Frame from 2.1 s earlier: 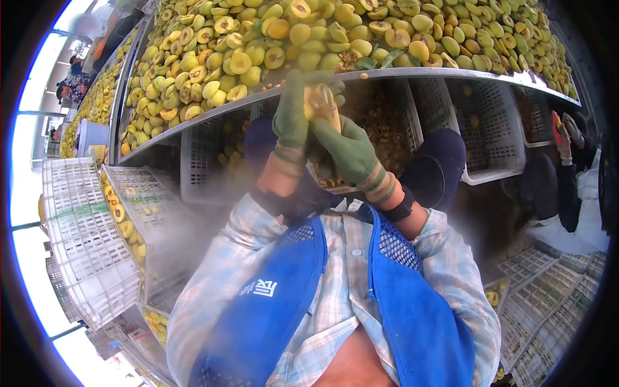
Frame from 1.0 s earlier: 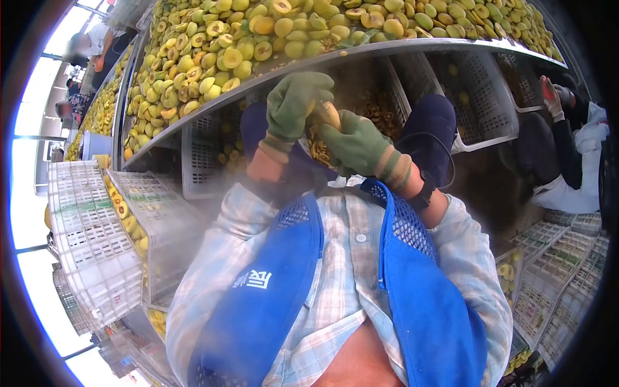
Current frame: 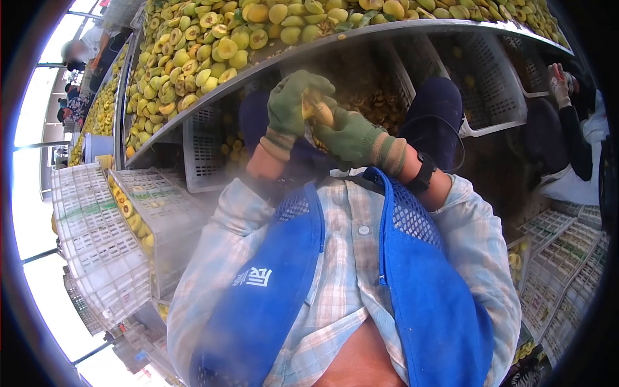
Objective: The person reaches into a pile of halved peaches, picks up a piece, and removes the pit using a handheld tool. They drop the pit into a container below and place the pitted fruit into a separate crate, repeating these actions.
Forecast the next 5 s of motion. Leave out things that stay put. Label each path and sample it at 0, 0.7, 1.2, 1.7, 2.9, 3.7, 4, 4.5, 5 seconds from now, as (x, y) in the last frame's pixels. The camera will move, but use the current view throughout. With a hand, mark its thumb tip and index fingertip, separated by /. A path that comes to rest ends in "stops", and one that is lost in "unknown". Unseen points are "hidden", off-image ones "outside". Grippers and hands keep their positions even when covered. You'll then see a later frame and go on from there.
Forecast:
wooden-handled pitting tool: (324, 114) (331, 123) (339, 119) (347, 86) (324, 71) (330, 97) (329, 102) (330, 108) (328, 110)
yellow peach half: (309, 106) (315, 116) (326, 100) (254, 87) hidden hidden hidden hidden hidden
yellow-green peach half: (290, 35) (290, 35) (290, 35) (290, 35) (292, 55) (311, 77) (313, 81) (319, 86) (319, 88)
left hand: (304, 76)/(324, 83) (311, 84)/(334, 89) (318, 73)/(334, 74) (240, 69)/(245, 63) (265, 36)/(303, 30) (294, 63)/(313, 47) (294, 68)/(309, 49) (301, 71)/(315, 57) (300, 71)/(318, 60)
right hand: (316, 128)/(321, 130) (326, 142)/(327, 148) (329, 115)/(322, 136) (336, 81)/(322, 97) (311, 80)/(315, 90) (313, 108)/(318, 120) (311, 113)/(320, 125) (320, 125)/(320, 121) (319, 125)/(331, 119)

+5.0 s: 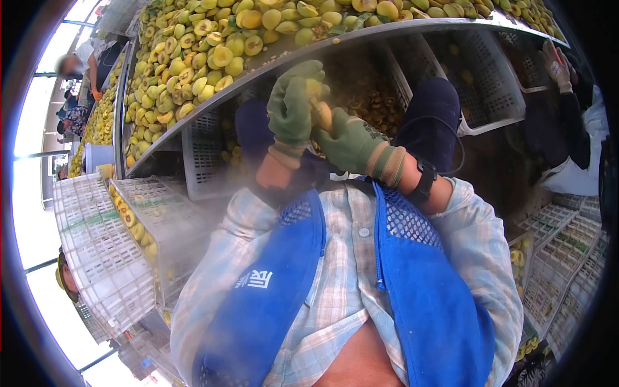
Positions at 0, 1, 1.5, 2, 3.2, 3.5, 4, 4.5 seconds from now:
wooden-handled pitting tool: (324, 116) (321, 122) (316, 110) (326, 121) (328, 82) (341, 90) (356, 90) (358, 91)
yellow-green peach half: (314, 95) (314, 101) (306, 86) (316, 91) (288, 54) (222, 94) hidden hidden
left hand: (295, 78)/(312, 66) (306, 75)/(323, 72) (283, 67)/(310, 59) (316, 81)/(326, 70) (270, 40)/(285, 34) (214, 79)/(216, 74) (314, 35)/(311, 17) (317, 39)/(309, 29)
right hand: (315, 132)/(328, 125) (315, 138)/(323, 128) (306, 128)/(313, 137) (315, 123)/(306, 144) (316, 68)/(294, 78) (329, 77)/(317, 89) (346, 79)/(333, 91) (349, 79)/(336, 91)

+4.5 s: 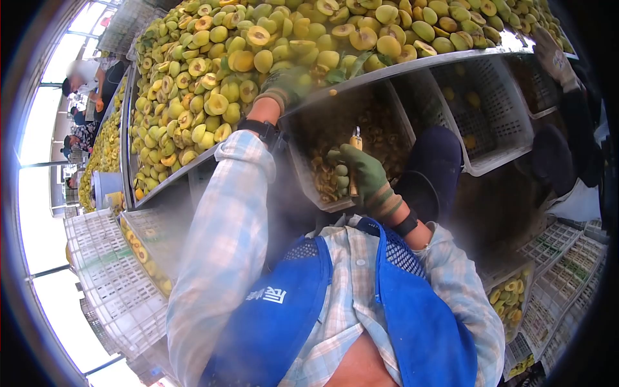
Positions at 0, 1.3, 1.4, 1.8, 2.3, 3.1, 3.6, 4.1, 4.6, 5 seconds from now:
wooden-handled pitting tool: (355, 157) (330, 162) (332, 168) (338, 187) (340, 196) (394, 147) (412, 146) (414, 135) stops
yellow-green peach half: (304, 81) (309, 145) (313, 148) (317, 165) (327, 143) (211, 187) hidden hidden hidden hidden
left hand: (313, 86)/(305, 72) (302, 128)/(320, 111) (315, 135)/(325, 118) (316, 146)/(341, 131) (309, 128)/(324, 111) (193, 169)/(186, 163) (370, 180)/(384, 172) (359, 128)/(366, 121) (393, 147)/(398, 139) (345, 133)/(346, 128)
right hand: (346, 145)/(332, 157) (316, 177)/(322, 178) (318, 182)/(323, 184) (324, 206)/(328, 214) (334, 187)/(313, 217) (382, 140)/(371, 147) (406, 136)/(391, 146) (409, 125)/(393, 134) (407, 123)/(391, 135) (404, 123)/(387, 133)

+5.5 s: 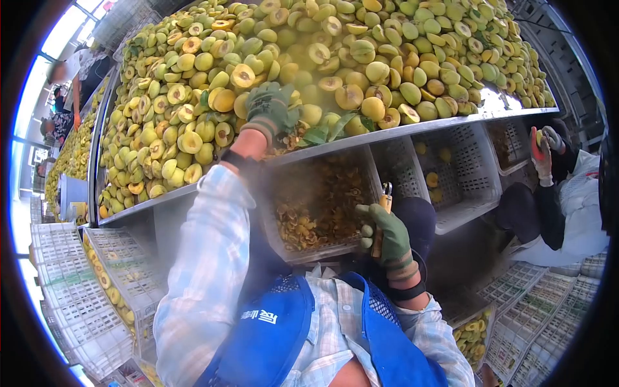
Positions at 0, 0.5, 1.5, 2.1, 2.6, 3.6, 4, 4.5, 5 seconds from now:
wooden-handled pitting tool: (382, 215) (359, 226) (345, 243) (299, 257) (304, 266) (311, 266) (310, 279) (321, 270) (315, 245)
yellow-green peach half: (292, 97) (290, 105) (323, 227) (277, 233) (287, 242) (299, 244) (302, 239) (284, 223) hidden
left hand: (299, 102)/(289, 83) (284, 112)/(286, 99) (294, 214)/(305, 186) (251, 217)/(287, 198) (271, 221)/(304, 215) (294, 232)/(309, 217) (290, 226)/(307, 213) (260, 205)/(288, 195) (199, 181)/(192, 167)
right hand: (378, 204)/(360, 209) (349, 217)/(335, 220) (336, 232)/(319, 225) (285, 266)/(285, 263) (290, 279)/(292, 279) (302, 278)/(297, 284) (303, 270)/(289, 291) (319, 256)/(294, 284) (306, 237)/(297, 252)

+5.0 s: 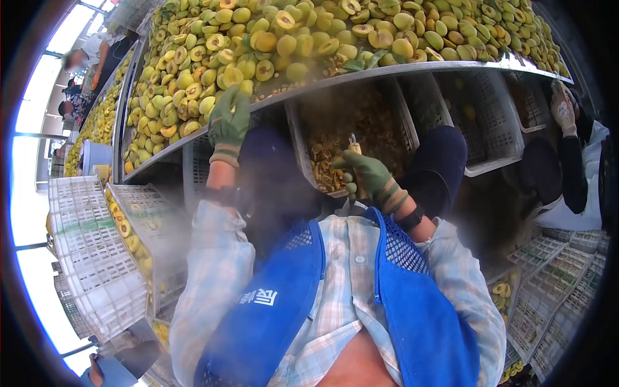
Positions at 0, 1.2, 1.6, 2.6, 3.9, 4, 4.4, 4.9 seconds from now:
wooden-handled pitting tool: (356, 160) (351, 134) (358, 145) (352, 162) (352, 165) (349, 164) (340, 171) (347, 175)
yellow-green peach half: (297, 72) (327, 123) (334, 131) (341, 147) (337, 147) (335, 146) (336, 150) (339, 151)
left hand: (244, 96)/(237, 87) (318, 102)/(347, 102) (322, 99)/(356, 108) (342, 110)/(353, 134) (340, 113)/(360, 126) (333, 113)/(355, 120) (330, 120)/(349, 128) (343, 117)/(357, 130)
right hand: (348, 150)/(337, 168) (336, 144)/(334, 149) (344, 156)/(340, 161) (345, 176)/(353, 171) (343, 184)/(341, 185) (340, 179)/(339, 178) (330, 189)/(332, 190) (336, 184)/(333, 198)

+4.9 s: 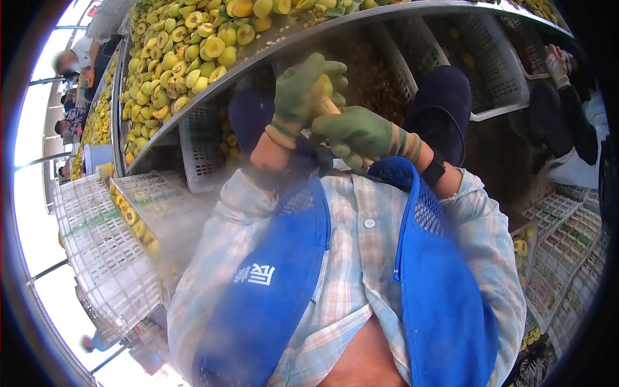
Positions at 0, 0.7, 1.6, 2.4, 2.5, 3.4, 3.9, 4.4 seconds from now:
wooden-handled pitting tool: (332, 112) (334, 114) (341, 85) (341, 97) (339, 97) (325, 104) (281, 66) (286, 90)
yellow-green peach half: (321, 90) (321, 85) (291, 57) hidden hidden hidden hidden hidden
yellow-green peach half: hidden hidden hidden (243, 35) (243, 35) (228, 55) (260, 66) (264, 83)
left hand: (319, 53)/(339, 68) (311, 68)/(333, 63) (272, 44)/(283, 34) (226, 44)/(210, 35) (227, 44)/(212, 36) (230, 65)/(217, 63) (253, 86)/(244, 39) (226, 71)/(260, 52)
right hand: (320, 122)/(320, 139) (323, 109)/(311, 134) (336, 70)/(317, 77) (331, 83)/(315, 97) (329, 83)/(314, 98) (315, 91)/(304, 108) (263, 65)/(258, 74) (271, 107)/(280, 110)

